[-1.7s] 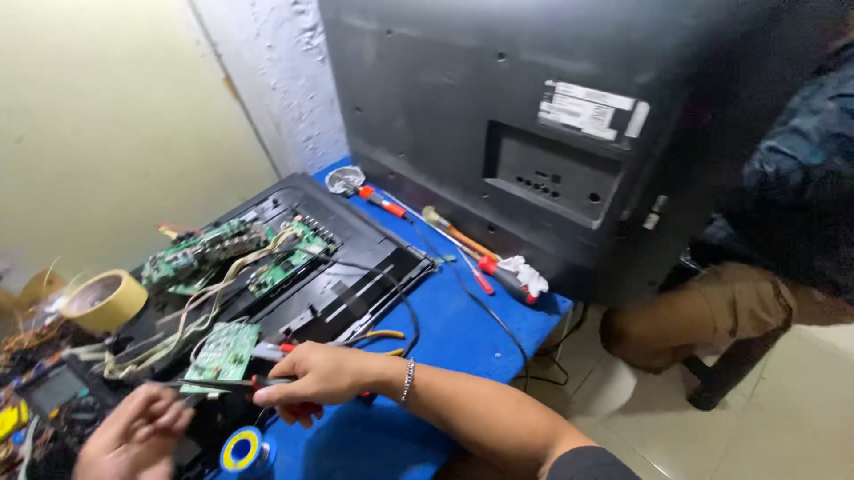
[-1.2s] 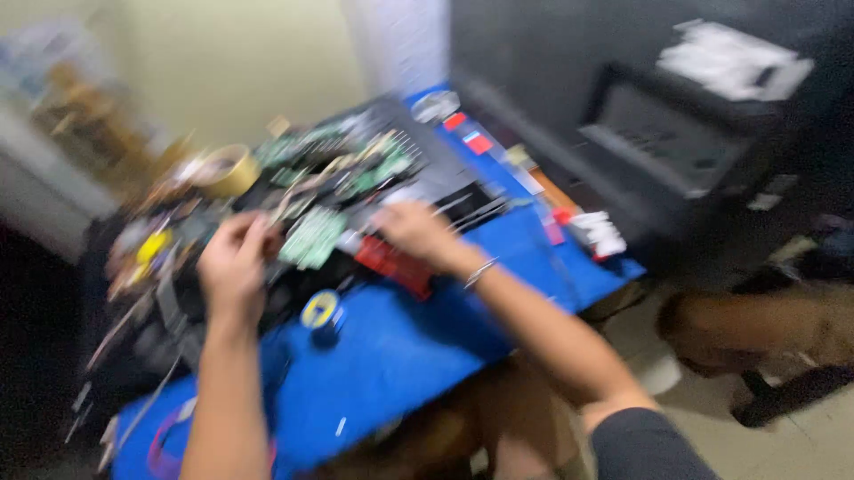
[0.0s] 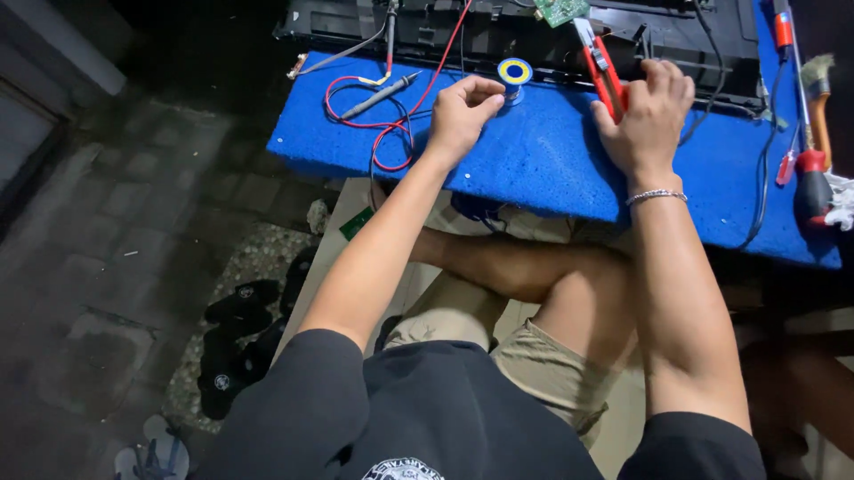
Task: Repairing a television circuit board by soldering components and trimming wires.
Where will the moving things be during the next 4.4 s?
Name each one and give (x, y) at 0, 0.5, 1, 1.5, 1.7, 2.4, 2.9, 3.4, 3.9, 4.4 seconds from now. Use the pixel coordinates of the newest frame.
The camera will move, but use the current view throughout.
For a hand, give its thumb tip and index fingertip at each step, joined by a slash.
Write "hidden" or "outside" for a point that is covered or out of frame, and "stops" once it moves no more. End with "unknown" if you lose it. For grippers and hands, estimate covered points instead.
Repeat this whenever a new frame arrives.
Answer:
red and black needle-nose pliers: (650, 53) (656, 54) (662, 54) stops
red utility knife: (603, 75) (658, 73) (643, 71) outside (625, 5) (624, 14) (581, 29) (571, 36) (573, 30) (613, 15)
tiny electronic component with wire leads: hidden hidden hidden hidden (589, 29) (587, 31) (564, 18) (542, 5) outside outside
left hand: (503, 98)/(504, 90) (506, 100)/(506, 91) (514, 91)/(515, 84) (581, 29)/(583, 21) (587, 30)/(592, 18) (582, 33)/(583, 34) outside outside outside outside
right hand: (592, 105)/(629, 93) (648, 89)/(658, 86) (637, 83)/(645, 80) (605, 23)/(601, 35) (596, 20)/(589, 37) (599, 25)/(598, 39) (574, 33)/outside (563, 43)/(570, 10) (568, 38)/(574, 8) (606, 21)/outside

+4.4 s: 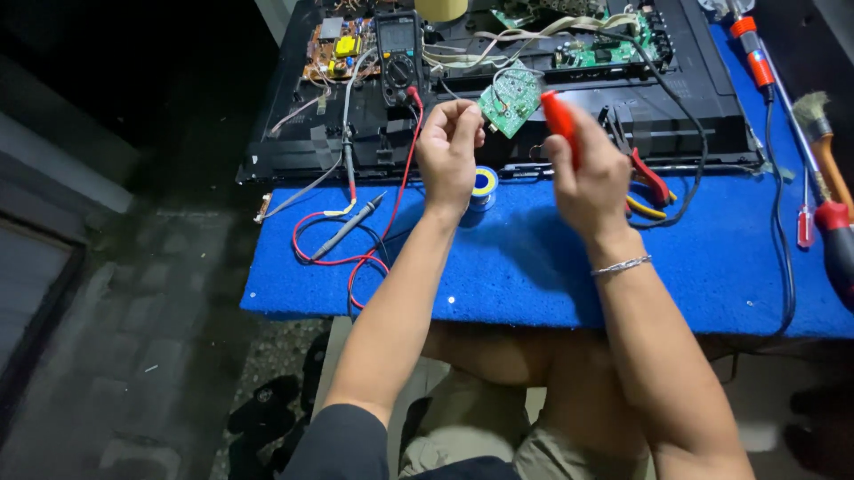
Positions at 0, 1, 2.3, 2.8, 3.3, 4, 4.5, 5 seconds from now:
red utility knife: (560, 123) (530, 142) (544, 129) (530, 139) (590, 116) (590, 113) (578, 118) (538, 140)
tiny electronic component with wire leads: (482, 110) (481, 109) hidden (486, 114) (509, 126) (546, 144) (542, 142) hidden
left hand: (474, 110)/(478, 111) (474, 111)/(476, 110) (481, 115)/(484, 115) (480, 118)/(485, 117) (516, 132)/(519, 129) (546, 147)/(545, 146) (544, 147)/(544, 146) (491, 114)/(492, 112)
right hand: (552, 135)/(558, 101) (529, 155)/(527, 125) (537, 143)/(535, 106) (526, 155)/(525, 121) (561, 129)/(570, 117) (550, 143)/(569, 118) (545, 143)/(562, 116) (514, 152)/(523, 117)

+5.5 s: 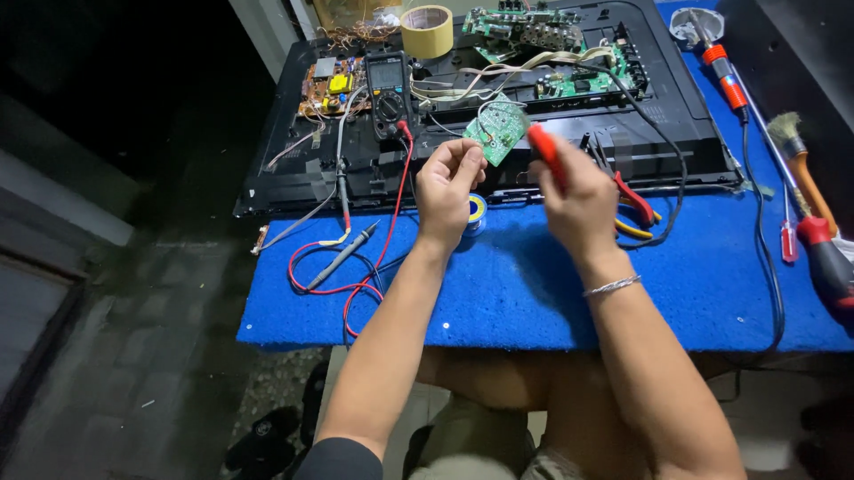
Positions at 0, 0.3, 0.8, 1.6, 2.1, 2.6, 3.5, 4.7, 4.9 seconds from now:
red and black needle-nose pliers: (618, 179) (618, 179) (618, 179) (618, 179) (618, 179) (608, 175) (573, 163) (520, 185) (521, 185)
red utility knife: (547, 152) (528, 178) (527, 178) (557, 166) (564, 176) (546, 179) stops
left hand: (478, 149)/(481, 148) (470, 146)/(472, 145) (473, 148)/(478, 147) (479, 150)/(480, 146) (489, 158)/(483, 147) (494, 158)/(491, 145) (502, 165)/(496, 153) (490, 162)/(490, 156) (490, 162)/(490, 156)
right hand: (532, 160)/(541, 132) (501, 182)/(511, 148) (512, 181)/(514, 151) (541, 162)/(558, 135) (546, 171)/(562, 143) (617, 177)/(621, 177) (573, 159)/(557, 174) (511, 197)/(518, 218) (512, 196)/(520, 222)

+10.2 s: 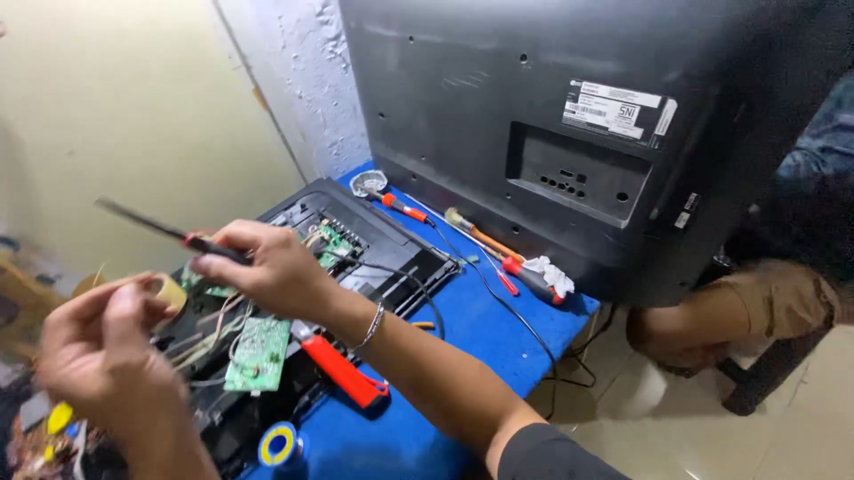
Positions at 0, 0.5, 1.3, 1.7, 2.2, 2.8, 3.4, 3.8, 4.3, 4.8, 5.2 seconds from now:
red and black needle-nose pliers: (191, 240) (193, 240) (177, 276) (179, 281) (194, 281) (189, 285) (182, 297) (189, 296) (194, 305) (196, 307) (183, 314)
tiny electronic component with wire leads: hidden hidden (87, 274) (96, 272) (113, 274) (102, 275) (77, 288) stops
left hand: (126, 290)/(126, 288) (136, 279)/(122, 280) (109, 289)/(94, 277) (116, 288)/(106, 272) (117, 287)/(110, 273) (98, 291)/(93, 278) (76, 303)/(64, 292) (74, 300)/(62, 293) (65, 306)/(59, 295) (77, 302)/(74, 292) (73, 303)/(78, 292)
right hand: (198, 267)/(203, 263) (219, 263)/(210, 251) (185, 297)/(206, 285) (171, 306)/(213, 289) (190, 306)/(225, 298) (191, 304)/(202, 305) (186, 317)/(207, 319) (198, 313)/(231, 316) (196, 318)/(223, 340) (199, 318)/(229, 348) (182, 331)/(232, 355)

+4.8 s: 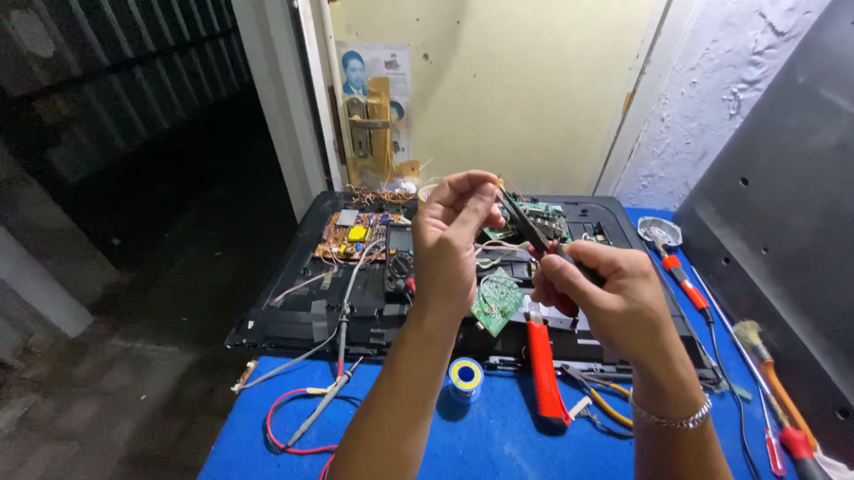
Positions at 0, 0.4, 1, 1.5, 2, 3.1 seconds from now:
red and black needle-nose pliers: (547, 248) (541, 247) (556, 244) (589, 230) (570, 240) (609, 198)
tiny electronic component with wire leads: (498, 183) (492, 185) hidden hidden hidden (587, 234)
left hand: (491, 189)/(492, 182) (485, 188)/(490, 182) (469, 188)/(468, 176) (541, 217)/(543, 212) (529, 231)/(529, 223) (579, 240)/(576, 235)
right hand: (544, 257)/(540, 295) (533, 258)/(545, 303) (551, 255)/(555, 291) (587, 237)/(573, 272) (559, 255)/(573, 280) (599, 238)/(594, 234)

